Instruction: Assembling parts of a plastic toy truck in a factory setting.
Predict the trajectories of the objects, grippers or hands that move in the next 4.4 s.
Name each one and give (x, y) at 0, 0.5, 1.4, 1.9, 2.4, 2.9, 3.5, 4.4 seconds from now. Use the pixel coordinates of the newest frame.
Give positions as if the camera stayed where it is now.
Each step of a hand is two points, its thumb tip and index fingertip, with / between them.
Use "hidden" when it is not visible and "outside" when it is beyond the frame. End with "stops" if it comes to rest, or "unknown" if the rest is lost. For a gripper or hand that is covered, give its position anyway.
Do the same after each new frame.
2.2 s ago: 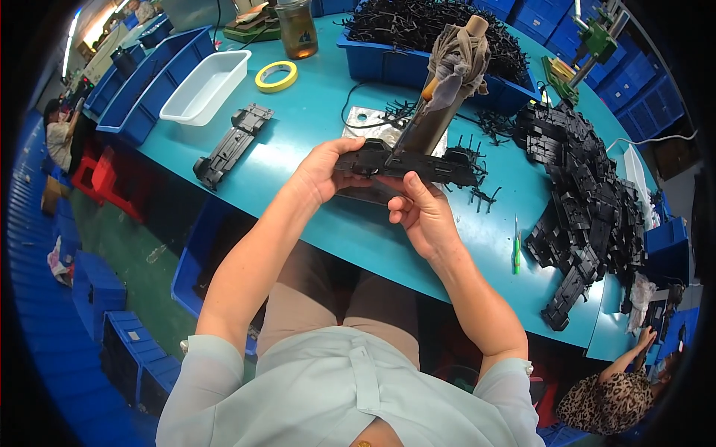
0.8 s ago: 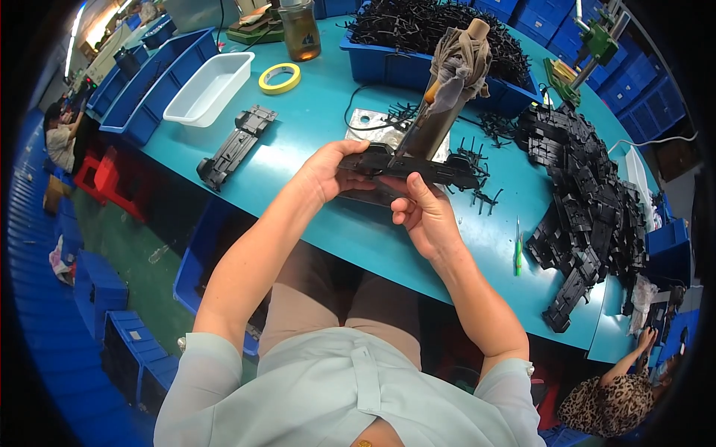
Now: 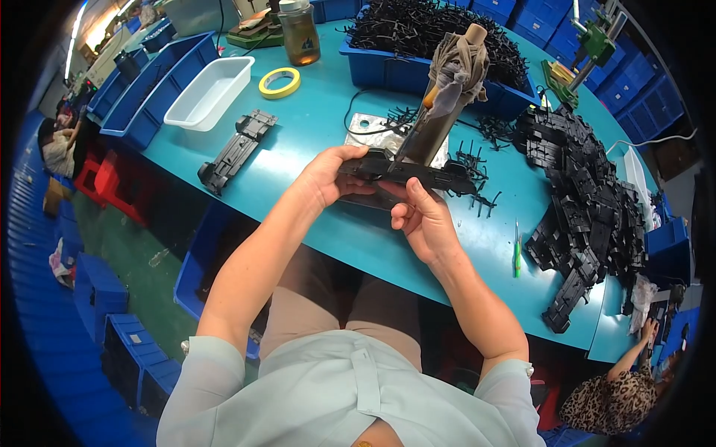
black toy truck chassis: (408, 174) (408, 173) (407, 176) (376, 247) (314, 312) (330, 328) (335, 324) (322, 276)
left hand: (365, 147)/(371, 154) (365, 146)/(371, 153) (361, 149)/(368, 156) (295, 238)/(308, 227) (280, 265)/(294, 253) (312, 298)/(319, 284) (321, 286)/(318, 280) (315, 261)/(317, 254)
right hand: (415, 178)/(397, 175) (416, 176)/(395, 177) (414, 181)/(395, 182) (367, 272)/(363, 277) (348, 313)/(322, 306) (341, 292)/(339, 291) (349, 289)/(352, 291) (322, 298)/(323, 266)

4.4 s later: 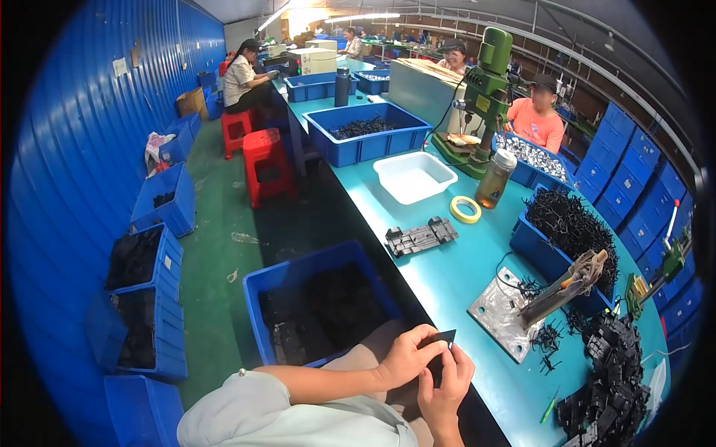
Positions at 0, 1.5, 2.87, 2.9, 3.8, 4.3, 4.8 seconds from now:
black toy truck chassis: (437, 355) (467, 364) (479, 349) stops
left hand: (441, 343)/(443, 340) (490, 323)/(490, 330) (505, 306)/(506, 314) stops
right hand: (423, 370)/(446, 349) (507, 357)/(495, 353) (522, 339)/(511, 336) stops

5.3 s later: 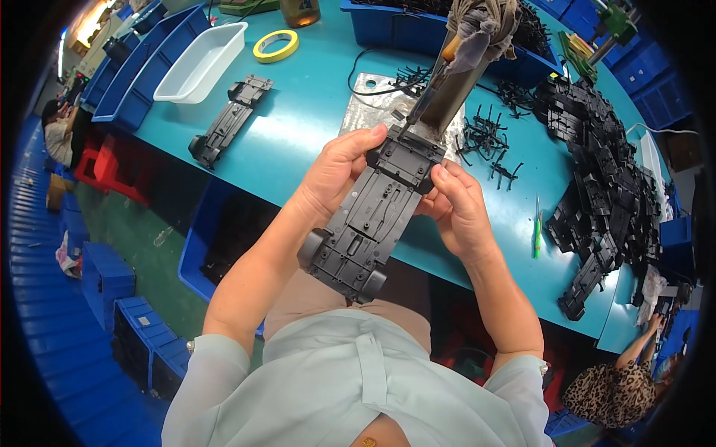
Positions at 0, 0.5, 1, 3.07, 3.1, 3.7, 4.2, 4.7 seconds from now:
left hand: (379, 128)/(396, 141) (382, 125)/(396, 140) (383, 126)/(398, 141) (350, 121)/(369, 132) (350, 121)/(369, 133) (353, 120)/(374, 131) (351, 122)/(369, 134) (349, 127)/(367, 136)
right hand: (436, 165)/(416, 168) (441, 165)/(418, 170) (440, 165)/(419, 171) (424, 146)/(399, 164) (424, 146)/(399, 164) (427, 142)/(402, 160) (425, 147)/(402, 165) (422, 151)/(400, 166)

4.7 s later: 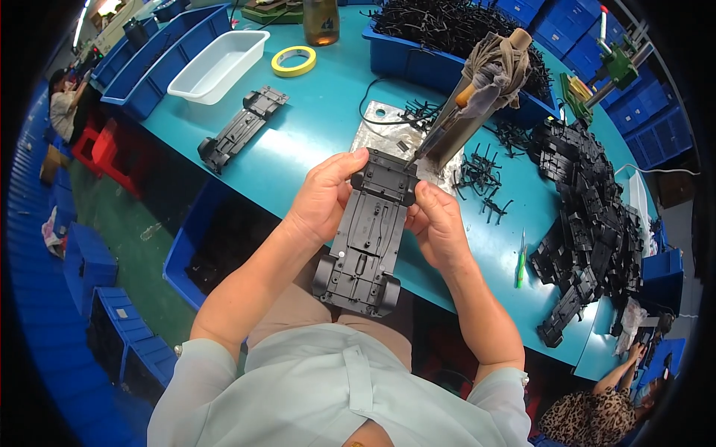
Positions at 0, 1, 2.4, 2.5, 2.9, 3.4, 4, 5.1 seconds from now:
black toy truck chassis: (371, 231) (366, 244) (311, 305) (311, 305) (270, 194) (248, 127) (260, 123) (247, 128)
black toy truck chassis: (567, 310) (567, 310) (567, 310) (567, 310) (567, 310) (571, 305) (562, 299) (400, 330)
left hand: (360, 151)/(374, 161) (357, 185)/(362, 189) (287, 268)/(292, 272) (292, 277)/(295, 269) (259, 198)/(263, 187) (240, 117)/(243, 104) (243, 118)/(239, 112) (337, 296)/(346, 289)
right hand: (423, 180)/(401, 192) (405, 210)/(392, 201) (323, 266)/(318, 267) (326, 263)/(321, 269) (358, 244)/(348, 236) (566, 297)/(581, 297) (557, 299)/(573, 295) (435, 267)/(430, 251)

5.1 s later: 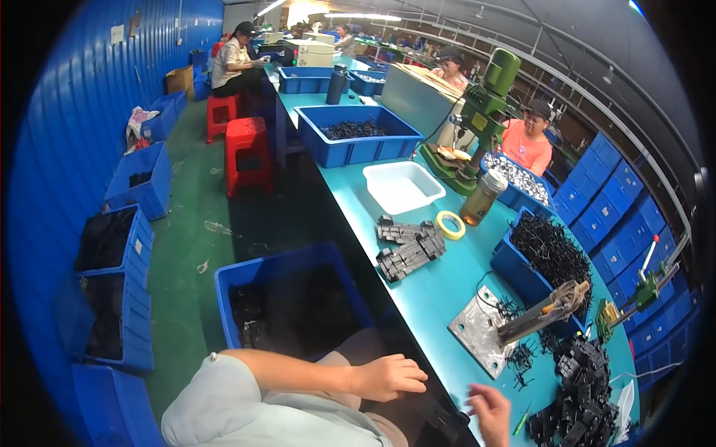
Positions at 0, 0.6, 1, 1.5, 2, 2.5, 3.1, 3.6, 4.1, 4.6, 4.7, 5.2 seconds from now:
black toy truck chassis: (445, 426) (400, 351) (402, 353) (400, 356) (401, 357) (417, 364) (415, 362) (421, 363) (424, 365) (419, 359) stops
small black branched plastic part: (522, 381) (523, 377) (519, 382) (513, 388) (485, 381) (486, 384) (485, 383) (466, 383) (413, 382) (408, 377) stops
left hand: (407, 392)/(421, 388) (390, 373)/(395, 366) (389, 375)/(391, 370) (384, 373)/(390, 367) (385, 373)/(393, 368) (397, 353)/(409, 366) (396, 356)/(407, 366) (400, 371)/(405, 371) (398, 378)/(405, 375) (398, 374)/(400, 371) stops
right hand: (476, 398)/(476, 389) (519, 380)/(527, 371) (536, 374)/(540, 370) (522, 388)/(521, 382) (508, 389)/(512, 385) (499, 378)/(503, 375) (493, 401)/(493, 393) (465, 393)/(468, 382) (417, 403)/(417, 388) (406, 395)/(417, 384) (410, 393)/(423, 384) (412, 385)/(409, 387)

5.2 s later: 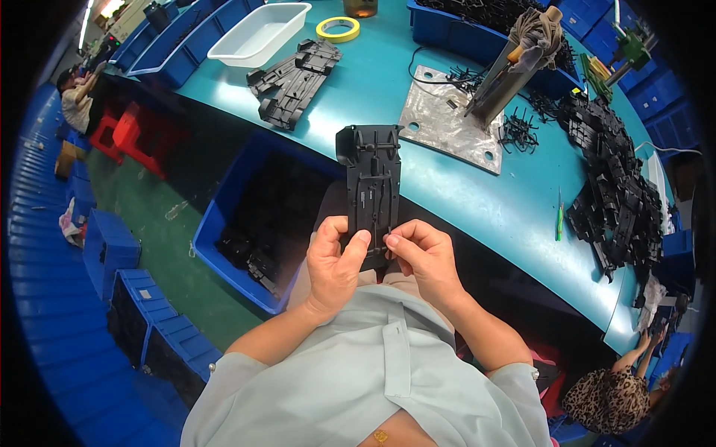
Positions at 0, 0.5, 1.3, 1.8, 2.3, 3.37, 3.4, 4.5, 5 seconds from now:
black toy truck chassis: (371, 198) (373, 202) (373, 187) (375, 180) (366, 178) (416, 200) (421, 203) (471, 173) (474, 145)
left hand: (364, 234)/(360, 231) (365, 245)/(361, 240) (372, 224)/(376, 220) (373, 219)/(376, 210) (360, 219)/(370, 204) (383, 235)/(384, 217) (386, 238)/(388, 217) (417, 147)/(429, 158) (425, 118)/(435, 131)
right hand: (391, 238)/(390, 242) (387, 242)/(391, 248) (388, 242)/(391, 227) (385, 239)/(389, 226) (378, 235)/(383, 219) (380, 249)/(391, 223) (383, 249)/(394, 223) (462, 184)/(448, 170) (467, 155)/(454, 143)

